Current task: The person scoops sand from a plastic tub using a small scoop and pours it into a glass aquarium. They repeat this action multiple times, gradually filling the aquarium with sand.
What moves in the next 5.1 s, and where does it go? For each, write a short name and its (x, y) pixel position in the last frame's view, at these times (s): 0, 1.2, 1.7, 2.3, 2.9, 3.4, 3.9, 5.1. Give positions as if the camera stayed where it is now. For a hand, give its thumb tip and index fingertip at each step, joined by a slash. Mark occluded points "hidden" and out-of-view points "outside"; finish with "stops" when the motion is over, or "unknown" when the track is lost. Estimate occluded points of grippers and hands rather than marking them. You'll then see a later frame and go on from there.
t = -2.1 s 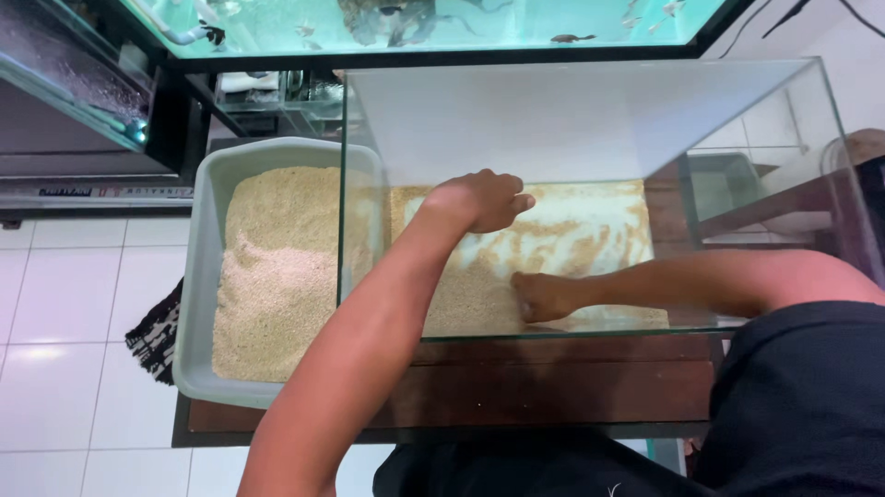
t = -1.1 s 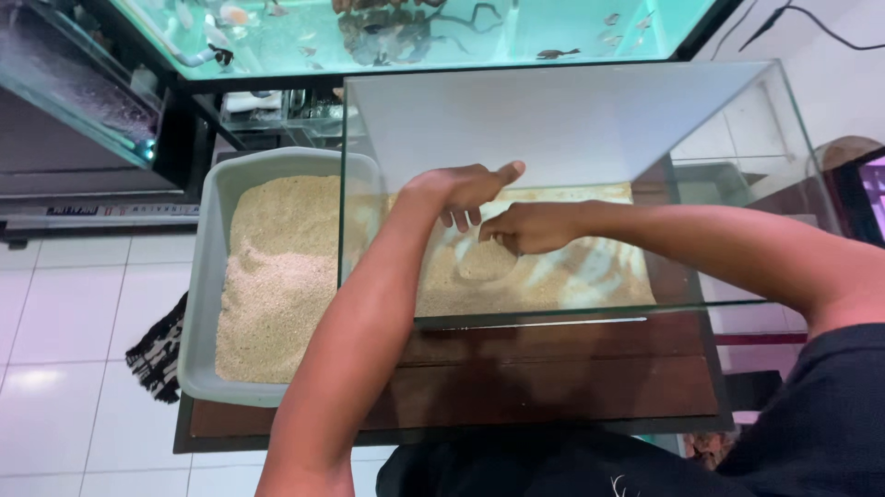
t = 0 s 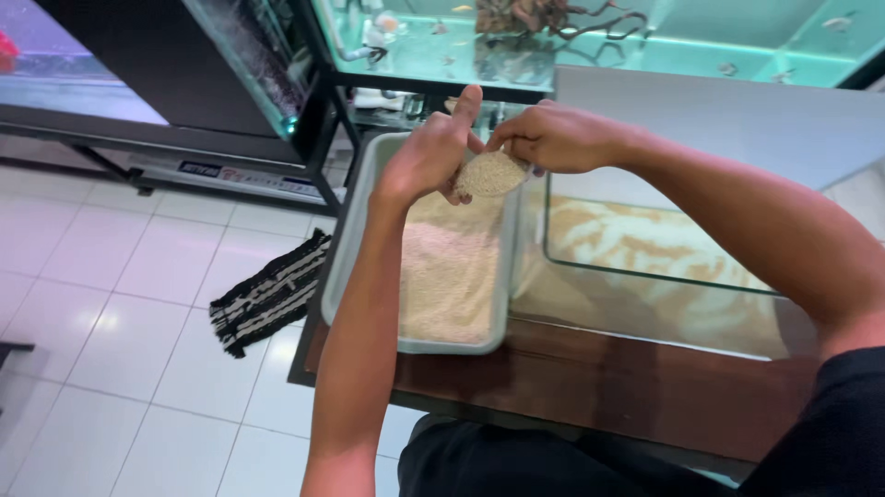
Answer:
clear plastic bottle scoop with blue cap: (495, 173) (430, 232) (418, 259) (388, 274) (390, 271) (382, 275) (387, 275) (393, 271)
left hand: (480, 84)/(493, 168) (459, 246)/(449, 200) (426, 263)/(427, 254) (384, 262)/(391, 263) (382, 265)/(386, 265) (370, 270)/(382, 264) (377, 272)/(384, 271) (385, 266)/(392, 266)
right hand: (512, 138)/(490, 157) (453, 226)/(438, 207) (412, 269)/(398, 223) (405, 299)/(402, 266) (402, 244)/(407, 218) (385, 292)/(378, 254) (394, 195)/(406, 172) (400, 285)/(421, 253)

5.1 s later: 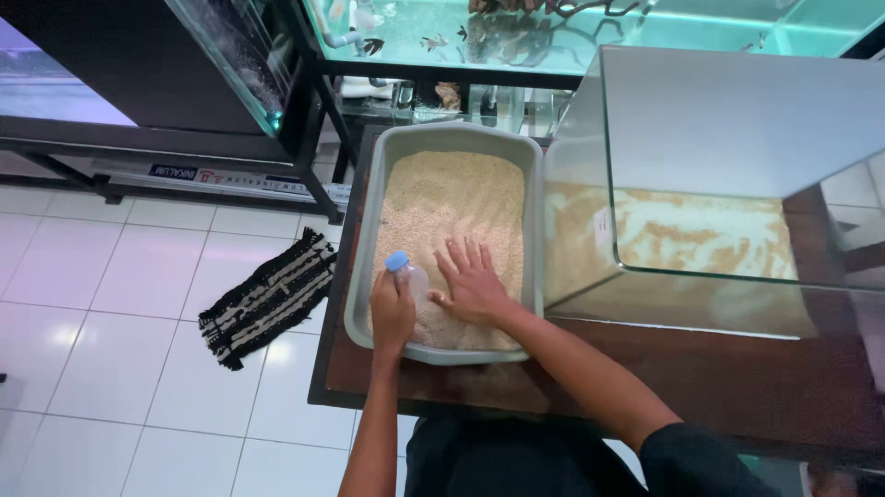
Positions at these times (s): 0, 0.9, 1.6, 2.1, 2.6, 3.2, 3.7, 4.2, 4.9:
clear plastic bottle scoop with blue cap: (409, 277) (433, 276) (456, 228) (696, 124) (824, 163) (667, 221) (592, 295) (613, 281) (734, 185)
left hand: (401, 273)/(406, 271) (426, 282)/(427, 265) (465, 224)/(470, 197) (703, 120)/(733, 97) (778, 158)/(777, 165) (688, 225)/(668, 211) (675, 215)/(660, 200) (685, 204)/(659, 193) (798, 74)/(733, 133)
right hand: (419, 292)/(436, 255) (447, 287)/(443, 241) (474, 251)/(475, 226) (709, 159)/(709, 127) (859, 187)/(856, 163) (679, 251)/(686, 236) (591, 312)/(587, 296) (625, 280)/(618, 290) (766, 166)/(732, 175)

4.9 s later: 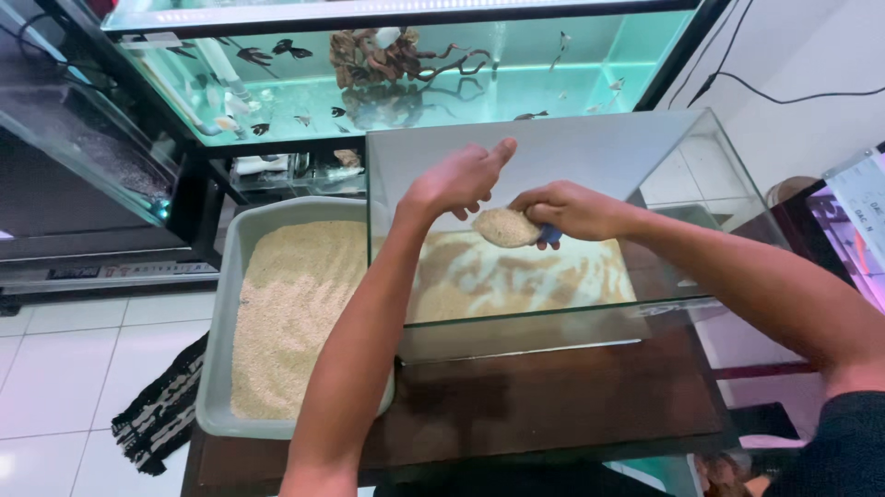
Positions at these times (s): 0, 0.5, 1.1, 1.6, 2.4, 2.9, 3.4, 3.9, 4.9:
clear plastic bottle scoop with blue cap: (513, 228) (388, 200) (311, 286) (298, 302) (444, 220) (488, 252) (436, 320) (440, 317) (389, 212)
left hand: (510, 142)/(497, 187) (315, 159)/(366, 168) (239, 282)/(276, 285) (236, 299)/(258, 289) (433, 167)/(451, 169) (458, 231)/(464, 231) (443, 224)/(446, 234) (444, 219)/(445, 232) (321, 155)/(369, 159)
right hand: (528, 210)/(513, 219) (399, 181)/(387, 192) (317, 282)/(333, 275) (315, 310)/(299, 276) (445, 197)/(447, 197) (497, 244)/(499, 239) (446, 335)/(437, 314) (449, 316)/(432, 319) (401, 185)/(379, 195)

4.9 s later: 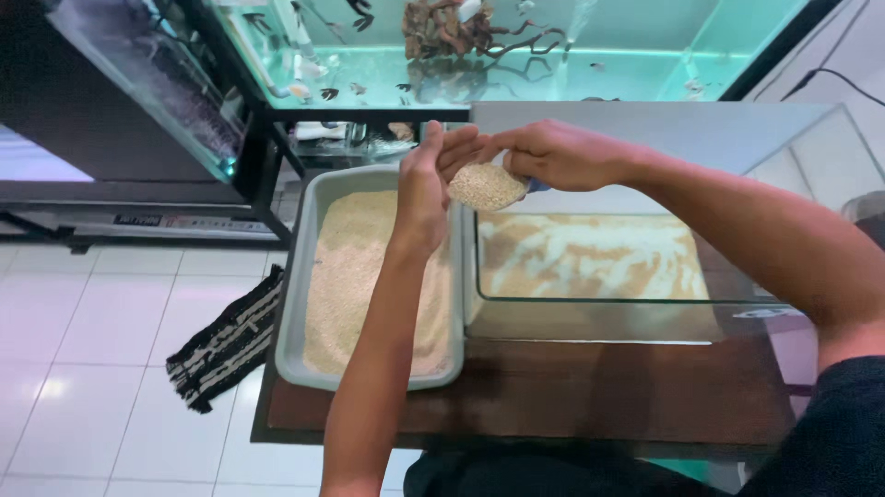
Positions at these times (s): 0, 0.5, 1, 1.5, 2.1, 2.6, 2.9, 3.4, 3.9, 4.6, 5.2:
clear plastic bottle scoop with blue cap: (492, 185) (370, 247) (351, 269) (446, 216) (564, 230) (507, 279) (482, 301) (493, 308) (529, 260) (462, 196) (357, 245)
left hand: (434, 122)/(475, 130) (289, 229)/(335, 216) (299, 249)/(336, 236) (405, 166)/(448, 165) (572, 198)/(582, 183) (557, 202)/(559, 193) (552, 203)/(556, 193) (548, 199)/(554, 192) (552, 175)/(554, 177) (402, 152)/(444, 144) (279, 225)/(315, 206)
right hand: (510, 158)/(483, 167) (373, 246)/(371, 227) (369, 275)/(346, 245) (444, 197)/(431, 180) (567, 218)/(577, 219) (519, 244)/(515, 230) (488, 305)/(470, 286) (505, 306)/(496, 310) (543, 245)/(529, 250) (477, 174)/(453, 180) (356, 235)/(354, 228)

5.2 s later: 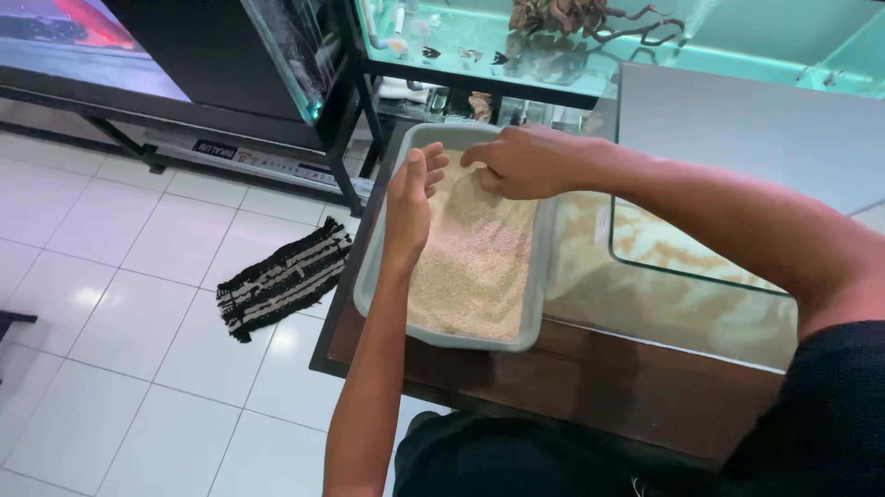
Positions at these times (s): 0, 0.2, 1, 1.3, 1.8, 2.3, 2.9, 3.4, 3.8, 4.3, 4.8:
clear plastic bottle scoop with blue cap: (473, 191) (468, 195) (550, 165) (666, 164) (700, 226) (593, 277) (595, 286) (660, 217) (611, 143) (488, 174) (470, 190)
left hand: (413, 151)/(438, 144) (404, 163)/(430, 157) (492, 108)/(535, 100) (664, 83)/(684, 88) (703, 212)/(684, 203) (693, 201)/(691, 197) (690, 195)/(683, 189) (714, 141)/(704, 133) (570, 100)/(590, 96) (443, 159)/(468, 161) (435, 171)/(458, 163)
right hand: (478, 179)/(470, 175) (466, 187)/(468, 171) (555, 155)/(559, 142) (696, 134)/(673, 142) (713, 214)/(711, 226) (598, 291)/(586, 263) (608, 285)/(586, 288) (670, 201)/(671, 208) (632, 111)/(608, 126) (489, 157)/(501, 158) (474, 177)/(470, 167)

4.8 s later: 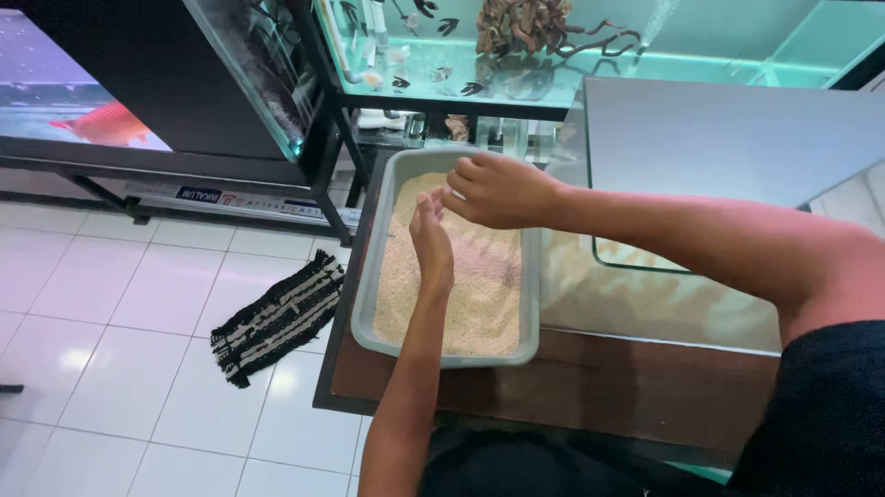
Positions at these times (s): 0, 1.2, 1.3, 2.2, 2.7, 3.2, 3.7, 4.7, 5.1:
clear plastic bottle scoop with blue cap: (458, 214) (686, 233) (663, 247) (597, 314) (620, 274) (648, 175) (518, 175) (571, 174) (715, 190)
left hand: (421, 199)/(443, 189) (686, 235)/(650, 230) (651, 240)/(629, 233) (608, 231)/(603, 234) (694, 175)/(645, 203) (663, 73)/(673, 98) (485, 134)/(517, 132) (547, 120)/(586, 125) (750, 162)/(701, 152)
right hand: (460, 201)/(455, 192) (694, 225)/(691, 214) (680, 244)/(661, 225) (603, 316)/(587, 311) (637, 257)/(617, 262) (666, 151)/(651, 158) (519, 164)/(502, 158) (572, 153)/(567, 129) (720, 167)/(708, 149)

